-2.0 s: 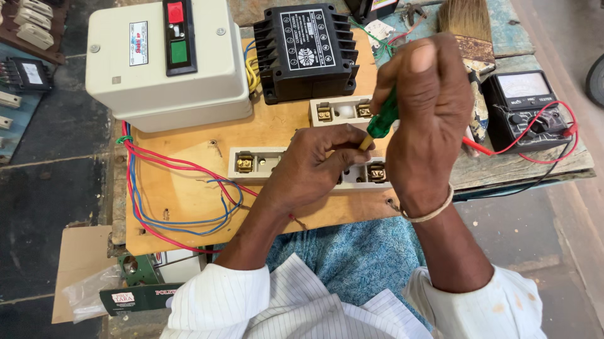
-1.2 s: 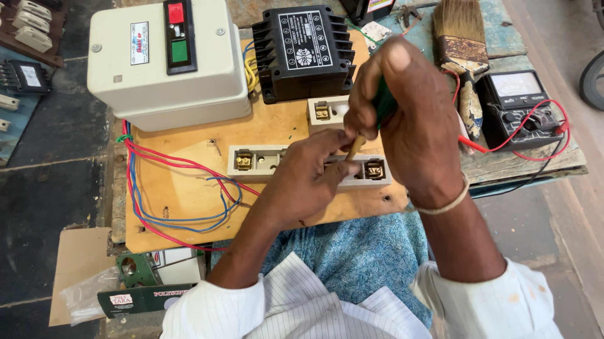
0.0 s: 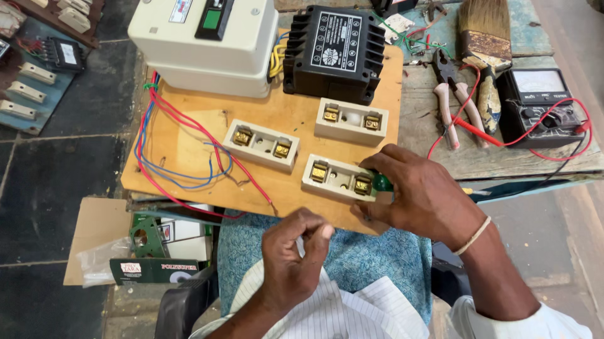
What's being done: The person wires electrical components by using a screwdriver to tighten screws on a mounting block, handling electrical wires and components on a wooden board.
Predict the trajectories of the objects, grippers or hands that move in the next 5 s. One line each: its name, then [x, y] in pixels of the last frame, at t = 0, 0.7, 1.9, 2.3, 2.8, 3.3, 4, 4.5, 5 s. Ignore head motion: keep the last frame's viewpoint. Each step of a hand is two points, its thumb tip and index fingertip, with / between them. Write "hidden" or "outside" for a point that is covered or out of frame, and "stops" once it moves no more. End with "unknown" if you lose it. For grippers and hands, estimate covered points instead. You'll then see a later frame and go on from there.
green-handled screwdriver: [383, 183] [372, 193] [384, 199] [396, 185] [420, 166] [393, 185] [387, 203] [375, 192] [354, 222]
wooden board with mounted electrical components: [269, 122] [257, 132] [259, 138] [270, 122] [266, 128] [268, 124] stops
left hand: [327, 229]/[328, 234] [312, 198]/[335, 195] [314, 202]/[330, 196] [323, 194]/[340, 194] [318, 201]/[336, 195] [320, 196]/[332, 191] [325, 193]/[337, 188] [324, 191]/[335, 184] [323, 190]/[335, 183]
right hand: [360, 210]/[367, 166] [351, 213]/[359, 172] [347, 213]/[352, 186] [352, 196]/[349, 179] [497, 105]/[451, 136] [511, 129]/[413, 157] [389, 188]/[399, 153] [374, 169]/[408, 157] [351, 208]/[353, 179]

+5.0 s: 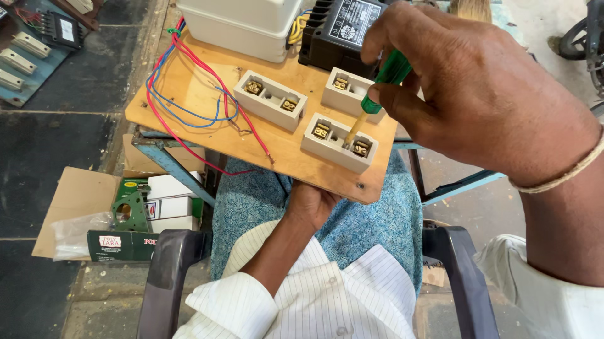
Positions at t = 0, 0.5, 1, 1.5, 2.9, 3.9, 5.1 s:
green-handled screwdriver: [374, 102] [384, 100] [373, 101] [387, 101] [380, 99] [380, 93] [362, 149]
left hand: [319, 157]/[330, 153] [317, 158]/[329, 154] [321, 161]/[330, 156] [315, 158]/[331, 154] [324, 155]/[340, 150] [325, 155]/[341, 150] [326, 160]/[342, 170]
right hand: [373, 87]/[378, 56] [381, 86]/[425, 52] [378, 91]/[391, 52] [388, 87]/[427, 51] [384, 78]/[399, 33] [389, 58]/[395, 32] [347, 166]/[355, 132]

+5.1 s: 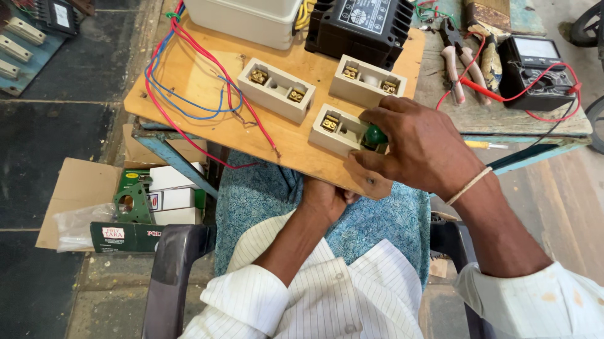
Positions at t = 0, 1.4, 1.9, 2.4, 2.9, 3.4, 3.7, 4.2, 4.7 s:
green-handled screwdriver: [376, 137] [390, 136] [391, 135] [390, 138] [394, 138] [393, 138] [396, 137] [442, 144] [486, 149]
left hand: [334, 149]/[351, 160] [340, 155]/[355, 161] [330, 157]/[349, 156] [331, 154]/[355, 157] [342, 156]/[361, 161] [348, 161]/[357, 161] [336, 164]/[350, 175] [364, 164]/[357, 193] [425, 110]/[423, 139]
right hand: [359, 156]/[368, 118] [369, 163]/[376, 124] [370, 164]/[378, 124] [369, 165]/[380, 125] [370, 163]/[379, 121] [373, 162]/[381, 118] [373, 164]/[382, 123] [409, 147]/[409, 129] [440, 149]/[456, 121]

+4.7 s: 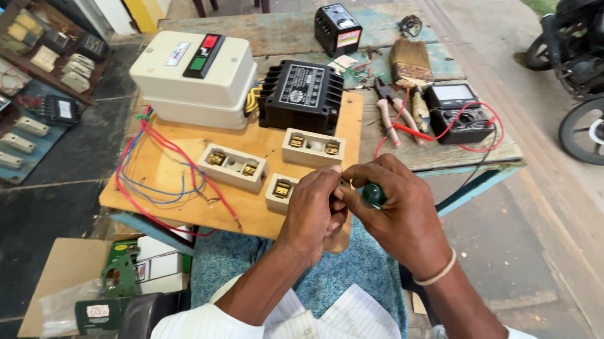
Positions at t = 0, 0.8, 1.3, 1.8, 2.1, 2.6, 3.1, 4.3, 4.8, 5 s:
green-handled screwdriver: [374, 194] [373, 196] [371, 189] [372, 164] [416, 113] [406, 116] [411, 115] [325, 126] [303, 134] [301, 138]
left hand: [334, 167]/[336, 189] [365, 153]/[378, 164] [367, 144]/[379, 157] [369, 130]/[380, 152] [367, 111]/[375, 113] [383, 121]/[393, 109] [382, 130]/[391, 118] [261, 238]/[277, 250] [273, 211]/[285, 208] [284, 208]/[292, 204]
right hand: [340, 198]/[347, 175] [364, 210]/[367, 184] [359, 199]/[367, 175] [358, 180]/[368, 160] [400, 123]/[407, 114] [397, 127]/[410, 122] [403, 123]/[408, 116] [329, 59]/[327, 83] [321, 63]/[307, 86] [328, 77]/[313, 96]

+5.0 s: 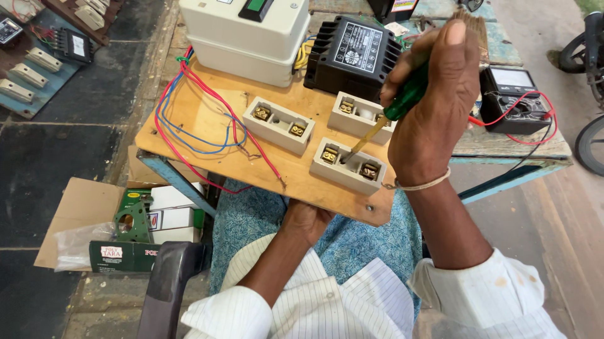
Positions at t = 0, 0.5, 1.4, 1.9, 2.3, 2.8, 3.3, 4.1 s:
green-handled screwdriver: [394, 110] [399, 111] [388, 110] [388, 112] [389, 111] [391, 110] [386, 107] [382, 107]
left hand: [317, 180]/[324, 176] [316, 170]/[329, 165] [316, 171]/[331, 168] [320, 173]/[336, 168] [320, 171]/[335, 166] [317, 174]/[332, 168] stops
right hand: [461, 40]/[415, 62] [471, 40]/[429, 70] [440, 36]/[408, 74] [436, 37]/[404, 75] [436, 39]/[404, 75] [437, 37]/[405, 77] [426, 32]/[403, 68] [418, 31]/[393, 75]

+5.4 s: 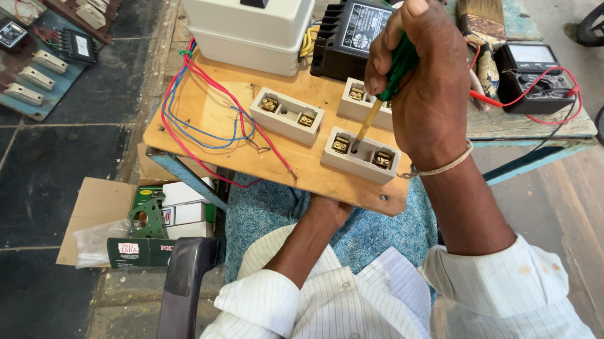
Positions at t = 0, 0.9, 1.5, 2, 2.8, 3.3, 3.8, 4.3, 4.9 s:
left hand: [326, 163]/[341, 159] [328, 159]/[340, 154] [323, 161]/[341, 155] [328, 159]/[346, 154] [325, 159]/[342, 156] [325, 160]/[336, 152] [326, 160]/[335, 151] [320, 157]/[336, 148] [315, 151]/[341, 142]
right hand: [425, 8]/[399, 58] [439, 21]/[403, 65] [438, 22]/[402, 65] [444, 27]/[404, 65] [453, 26]/[409, 65] [453, 24]/[410, 66] [451, 24]/[411, 65] [454, 25]/[411, 66] [437, 22]/[399, 75]

